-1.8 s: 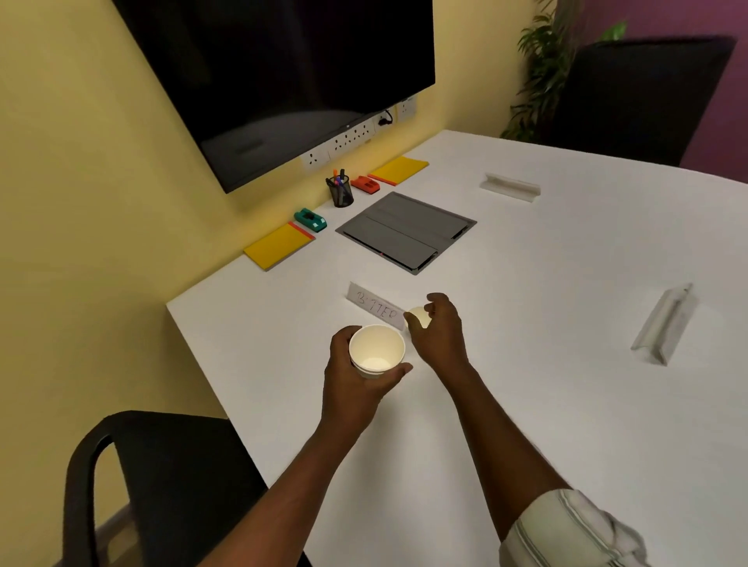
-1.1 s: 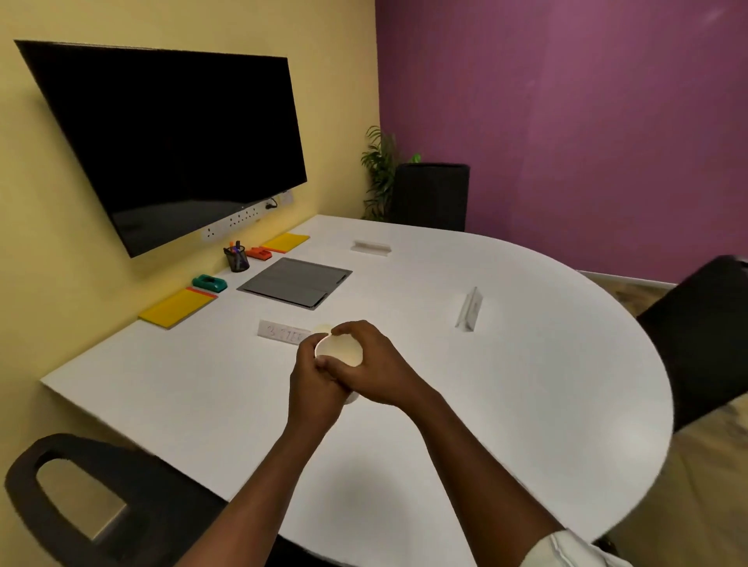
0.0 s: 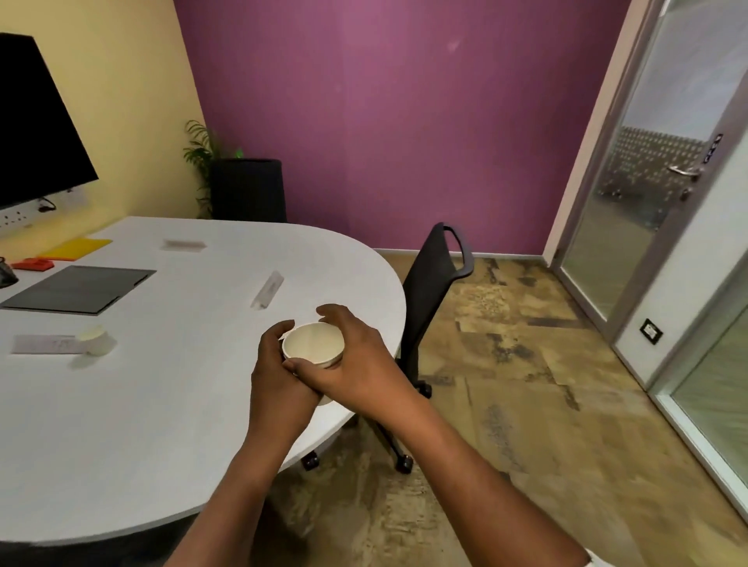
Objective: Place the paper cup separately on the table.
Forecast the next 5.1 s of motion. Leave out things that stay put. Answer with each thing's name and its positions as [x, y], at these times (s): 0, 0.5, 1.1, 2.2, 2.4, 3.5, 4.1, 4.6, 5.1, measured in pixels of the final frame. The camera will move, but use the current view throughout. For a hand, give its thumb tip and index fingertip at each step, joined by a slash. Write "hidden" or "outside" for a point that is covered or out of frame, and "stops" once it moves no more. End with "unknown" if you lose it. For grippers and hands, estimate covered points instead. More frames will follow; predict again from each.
white paper cup: [313, 345] [419, 290] [450, 218] [451, 179] [440, 176] [382, 177] [323, 181] [280, 247] [278, 270]
white paper cup: [316, 367] [425, 305] [456, 226] [465, 178] [453, 174] [398, 171] [349, 188] [320, 199] [316, 211]
left hand: [325, 367]/[295, 322] [442, 302]/[428, 274] [463, 226]/[452, 203] [465, 181]/[460, 164] [456, 178]/[448, 161] [398, 171]/[388, 162] [349, 185]/[342, 185] [320, 198]/[315, 198] [316, 210]/[311, 212]
right hand: [285, 363]/[315, 305] [419, 291]/[432, 249] [449, 211]/[459, 191] [466, 171]/[456, 159] [454, 168]/[443, 154] [401, 164]/[384, 157] [339, 168]/[323, 164] [297, 233]/[278, 229] [293, 254]/[274, 252]

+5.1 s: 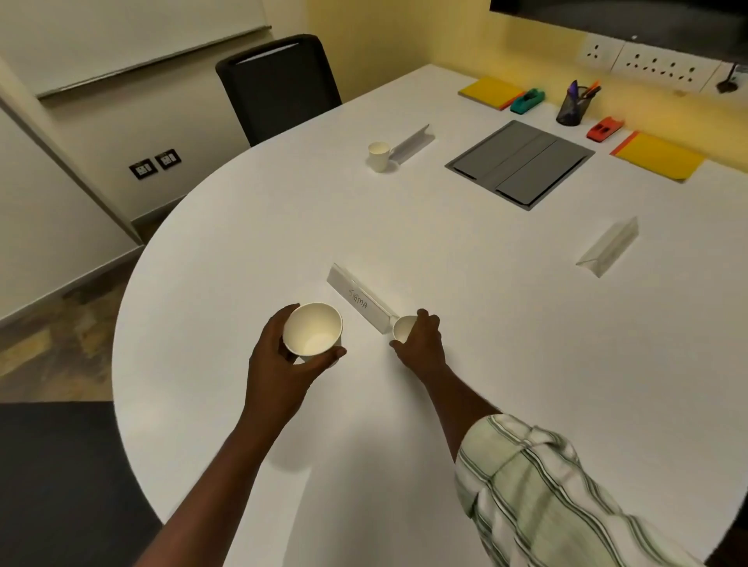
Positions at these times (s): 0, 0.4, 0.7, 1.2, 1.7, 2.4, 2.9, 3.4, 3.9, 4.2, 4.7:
white paper cup: [312, 333] [329, 337] [354, 353] [327, 506] outside hidden hidden outside outside outside outside
left hand: [340, 353]/[305, 309] [356, 360]/[320, 312] [382, 379]/[345, 324] [365, 555]/[340, 470] outside unknown
right hand: [391, 346]/[420, 317] [392, 345]/[435, 306] [414, 338]/[440, 306] [359, 542]/[374, 446] outside unknown

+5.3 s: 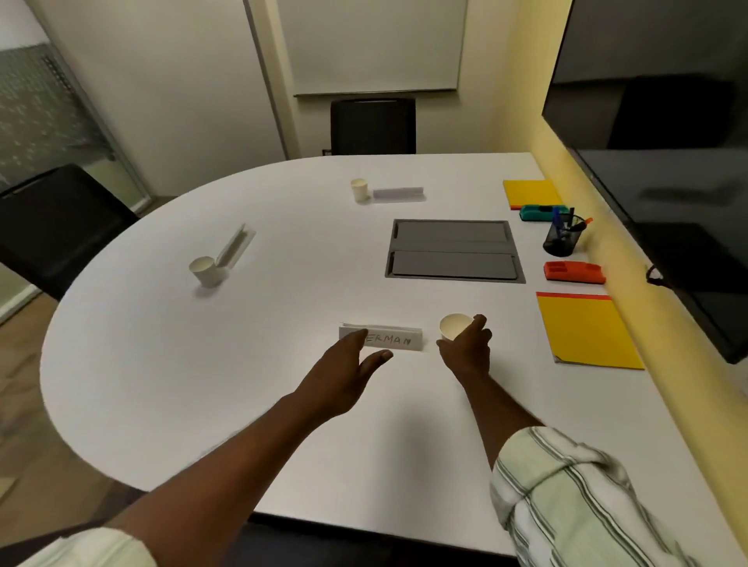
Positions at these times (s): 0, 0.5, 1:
left hand: [386, 350]/[372, 332] [380, 359]/[355, 335] [374, 354]/[350, 332]
right hand: [439, 343]/[474, 323] [432, 346]/[456, 318] [440, 349]/[459, 319]

